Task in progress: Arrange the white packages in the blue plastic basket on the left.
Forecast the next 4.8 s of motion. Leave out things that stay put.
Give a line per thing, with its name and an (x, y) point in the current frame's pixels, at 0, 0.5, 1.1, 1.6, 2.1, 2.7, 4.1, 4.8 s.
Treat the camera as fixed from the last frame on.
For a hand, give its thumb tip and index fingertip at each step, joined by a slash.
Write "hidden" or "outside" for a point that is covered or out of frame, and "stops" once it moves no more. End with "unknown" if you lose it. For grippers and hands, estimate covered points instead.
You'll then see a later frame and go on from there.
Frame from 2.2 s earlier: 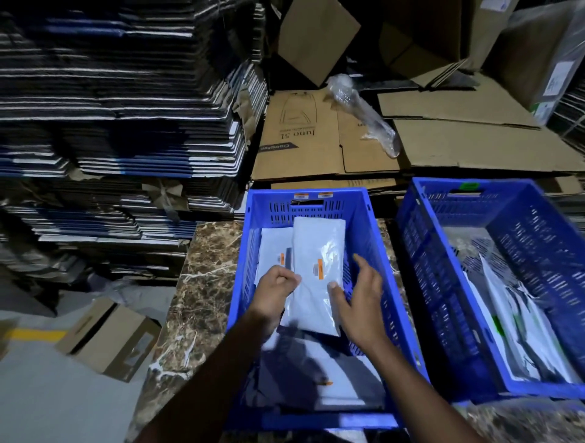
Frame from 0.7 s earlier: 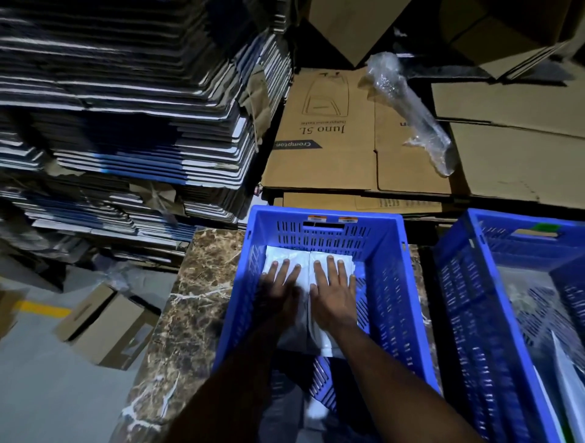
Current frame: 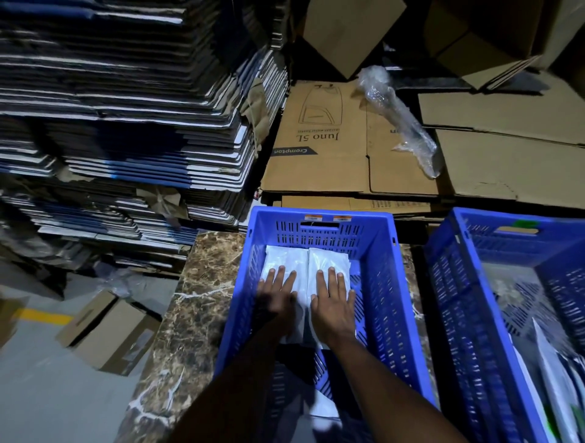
white package with orange label: outside outside outside (320, 363) (315, 324) (321, 282) (334, 294) (334, 294)
white package with orange label: hidden hidden hidden outside outside (329, 407) (282, 297) (283, 294)
white package with orange label: hidden hidden hidden hidden hidden hidden (313, 425) (335, 386)
left hand: (294, 297)/(295, 283) (309, 328)/(310, 314) outside/(296, 438) (300, 350)/(290, 349) (291, 323)/(283, 310) (303, 390)/(296, 388) (283, 380)/(284, 350) (327, 398)/(316, 365)
right hand: (317, 295)/(323, 270) (336, 319)/(333, 295) (365, 387)/(352, 371) (367, 373)/(383, 343) (338, 332)/(342, 302) (350, 274)/(350, 275) (288, 269)/(288, 258) (365, 357)/(386, 328)

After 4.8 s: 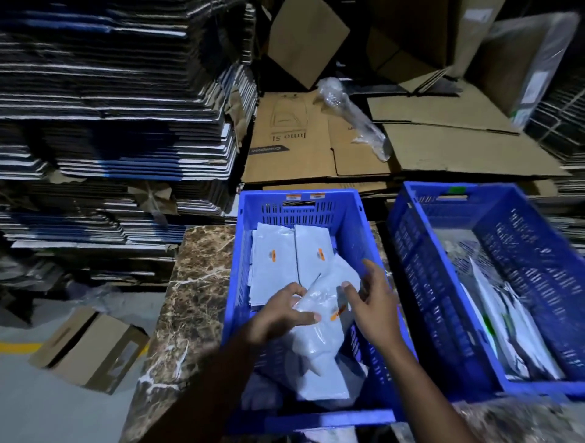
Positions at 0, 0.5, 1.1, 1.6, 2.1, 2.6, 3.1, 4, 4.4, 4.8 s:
white package with orange label: (324, 312) (313, 255) (315, 250) (322, 249) stops
white package with orange label: (324, 382) (324, 382) (324, 382) (324, 382) (324, 382) (324, 382) (324, 382) (310, 267) (299, 280) (276, 259)
left hand: (320, 320)/(308, 303) (299, 282)/(302, 267) (283, 241)/(283, 227) (282, 255)/(280, 242) (281, 255)/(277, 247) (281, 270)/(277, 257) (297, 308)/(295, 314) (306, 291)/(297, 278) (285, 284)/(274, 275) (281, 275)/(265, 251)
right hand: (345, 285)/(359, 263) (326, 258)/(320, 243) (302, 240)/(303, 222) (299, 245)/(302, 233) (309, 241)/(313, 226) (304, 261)/(310, 240) (329, 301)/(325, 296) (333, 282)/(337, 266) (316, 287)/(314, 272) (296, 245)/(291, 232)

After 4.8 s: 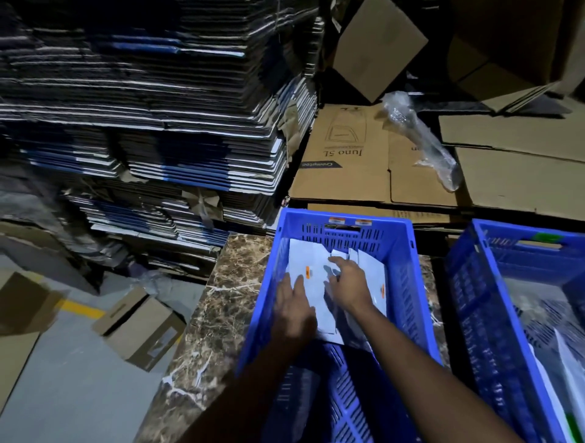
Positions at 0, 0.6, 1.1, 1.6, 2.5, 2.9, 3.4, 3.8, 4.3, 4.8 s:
white package with orange label: (372, 288) (372, 288) (368, 285) (352, 283) (349, 288) (348, 296) stops
white package with orange label: (311, 283) (302, 281) (305, 280) (298, 282) stops
crumpled white package with orange label: (297, 402) (297, 402) (297, 402) (297, 402) (297, 402) (297, 402) (297, 402) (286, 406) (289, 365) (314, 325)
left hand: (312, 306)/(299, 276) (307, 291)/(301, 277) (319, 298)/(324, 286) (305, 296)/(312, 276) (299, 302)/(307, 282) (302, 290)/(303, 271) (294, 304)/(301, 277) (268, 321)/(285, 298) (273, 306)/(279, 286) (301, 316)/(315, 340)
right hand: (333, 274)/(330, 259) (306, 274)/(305, 258) (358, 298)/(371, 292) (346, 288)/(340, 278) (327, 289)/(327, 266) (331, 283)/(332, 263) (301, 375)/(320, 366) (314, 397)/(312, 388) (313, 329)/(307, 321) (348, 290)/(343, 284)

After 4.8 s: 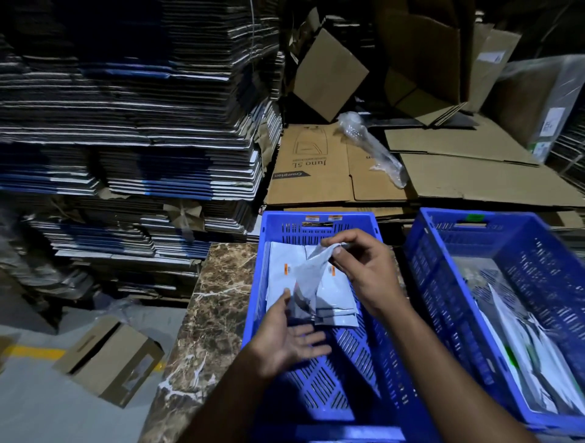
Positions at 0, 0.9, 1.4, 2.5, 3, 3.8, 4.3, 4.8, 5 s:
crumpled white package with orange label: (309, 279) (333, 316) (314, 283) (313, 297) (305, 277) (286, 275) stops
left hand: (293, 290)/(306, 312) (328, 265)/(346, 277) (304, 246)/(297, 241) (308, 278)/(306, 280) (289, 270)/(294, 275) (299, 295)/(295, 279) (304, 284)/(295, 269) (308, 284)/(298, 270) (300, 279)/(296, 267)
right hand: (333, 247)/(328, 244) (359, 356)/(357, 366) (343, 336)/(336, 338) (327, 266)/(319, 279) (315, 275)/(320, 274) (311, 271)/(317, 254) (313, 275)/(316, 256) stops

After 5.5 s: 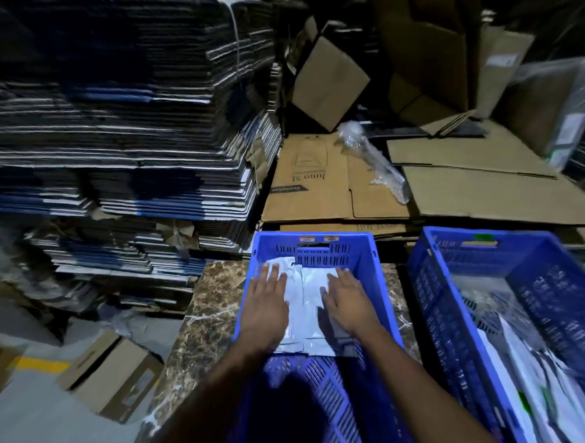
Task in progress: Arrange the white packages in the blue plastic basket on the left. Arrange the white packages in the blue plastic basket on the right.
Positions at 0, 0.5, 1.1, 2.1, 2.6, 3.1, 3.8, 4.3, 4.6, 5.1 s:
crumpled white package with orange label: (281, 300) (281, 300) (280, 299) (289, 298) (242, 301) stops
blue basket with orange stickers: (316, 343) (319, 347) (320, 346) (320, 346) (320, 346) (318, 350) (270, 355) (246, 353) stops
blue basket with green sticker: (507, 333) (507, 333) (507, 333) (507, 333) (507, 333) (507, 333) (507, 333) (507, 333) (506, 337) (484, 367)
left hand: (285, 302)/(281, 272) (238, 350)/(247, 313) (265, 350)/(264, 317) (291, 345)/(293, 322) (292, 339)/(291, 304) (234, 381)/(242, 334) (186, 366)/(188, 335) (432, 415)/(430, 372) (524, 385)/(485, 334) (431, 401)/(415, 352)
right hand: (327, 290)/(331, 272) (388, 360)/(390, 316) (293, 345)/(296, 340) (311, 318)/(318, 294) (320, 300)/(324, 278) (400, 403)/(397, 349) (333, 392)/(346, 354) (539, 433)/(527, 408) outside outside

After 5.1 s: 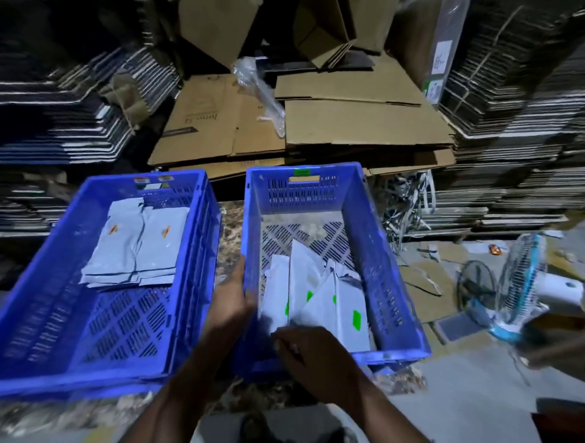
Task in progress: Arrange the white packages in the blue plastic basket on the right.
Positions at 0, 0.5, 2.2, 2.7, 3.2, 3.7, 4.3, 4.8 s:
blue basket with green sticker: (320, 265) (304, 268) stops
white package with green label: (320, 306) (307, 323) (320, 209) (309, 321) (314, 318) stops
bunch of green-labelled white packages: (350, 309) (350, 309) (350, 309) (350, 309) (306, 271) (316, 263) (313, 206) (315, 311)
left hand: (248, 288)/(242, 254) (282, 275)/(273, 280) (306, 255)/(298, 256) (295, 252)/(295, 229) (263, 245)/(252, 213) (289, 292)/(287, 259) (291, 309)/(298, 276) (247, 228)/(247, 198)
right hand: (277, 343)/(279, 348) (299, 282)/(331, 281) (352, 263)/(348, 237) (326, 329)/(314, 310) (316, 260)/(316, 253) (318, 264)/(321, 255) (329, 177)/(331, 170) (344, 290)/(353, 285)

